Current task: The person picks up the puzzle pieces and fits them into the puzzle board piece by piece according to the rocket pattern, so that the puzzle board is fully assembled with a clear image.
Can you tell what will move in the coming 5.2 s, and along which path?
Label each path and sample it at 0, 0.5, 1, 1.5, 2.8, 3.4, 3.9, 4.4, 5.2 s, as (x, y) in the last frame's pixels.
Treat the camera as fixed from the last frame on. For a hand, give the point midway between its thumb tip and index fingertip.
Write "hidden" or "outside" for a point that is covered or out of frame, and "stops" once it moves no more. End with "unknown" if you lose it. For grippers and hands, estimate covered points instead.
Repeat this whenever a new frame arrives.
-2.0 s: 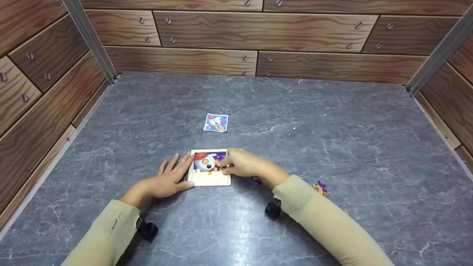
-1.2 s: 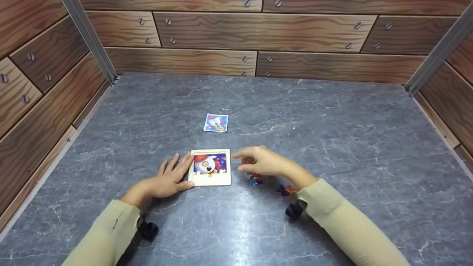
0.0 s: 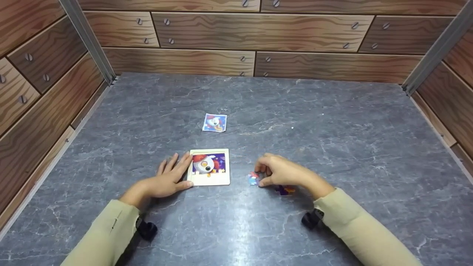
blue and red puzzle piece: (253, 179) (253, 179) (253, 179) (253, 178) (216, 176) (201, 175) (198, 176) stops
right hand: (264, 182) (263, 182) (264, 182) (263, 181) (229, 180) (213, 178) stops

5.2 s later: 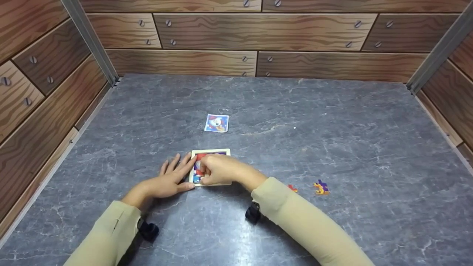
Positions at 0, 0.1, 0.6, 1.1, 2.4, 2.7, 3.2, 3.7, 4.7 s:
right hand: (212, 180) (212, 180) (210, 178) (208, 181) (217, 178) (226, 176) (243, 172) (270, 174) (295, 193)

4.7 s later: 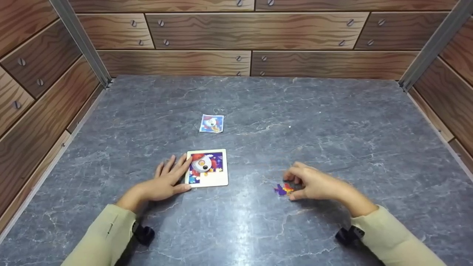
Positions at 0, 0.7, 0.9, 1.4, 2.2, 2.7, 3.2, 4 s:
purple and red-orange puzzle piece: (284, 189) (283, 190) (283, 190) (281, 187) (272, 178) (259, 174) (247, 174) (223, 175)
right hand: (291, 192) (292, 194) (293, 194) (292, 191) (282, 182) (271, 179) (258, 179) (235, 180)

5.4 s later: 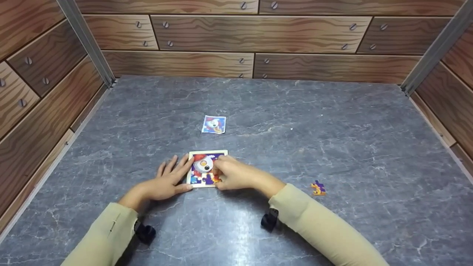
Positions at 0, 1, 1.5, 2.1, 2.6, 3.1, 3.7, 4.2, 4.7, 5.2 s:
right hand: (225, 184) (219, 183) (217, 182) (218, 182) (217, 183) (214, 181) (215, 181) (230, 179) (252, 171) (278, 168)

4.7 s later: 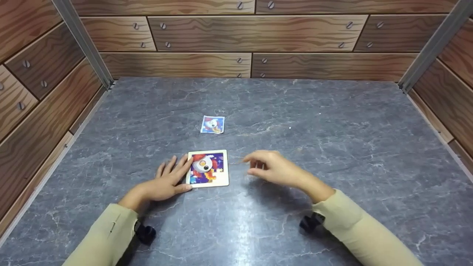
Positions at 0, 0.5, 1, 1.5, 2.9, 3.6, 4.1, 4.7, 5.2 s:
yellow and purple puzzle piece: (317, 186) (317, 186) (317, 186) (317, 186) (319, 188) (312, 180) (302, 178) (281, 175) (257, 174)
right hand: (251, 170) (277, 167) (307, 165) (324, 174) (325, 193) (319, 186) (309, 184) (289, 181) (266, 180)

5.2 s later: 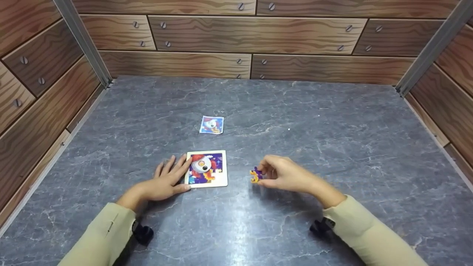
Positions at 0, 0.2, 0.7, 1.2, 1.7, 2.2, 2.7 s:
yellow and purple puzzle piece: (256, 175) (248, 174) (226, 174) (217, 174) stops
right hand: (265, 181) (257, 179) (237, 179) (229, 178) (227, 182) (224, 180) (225, 177)

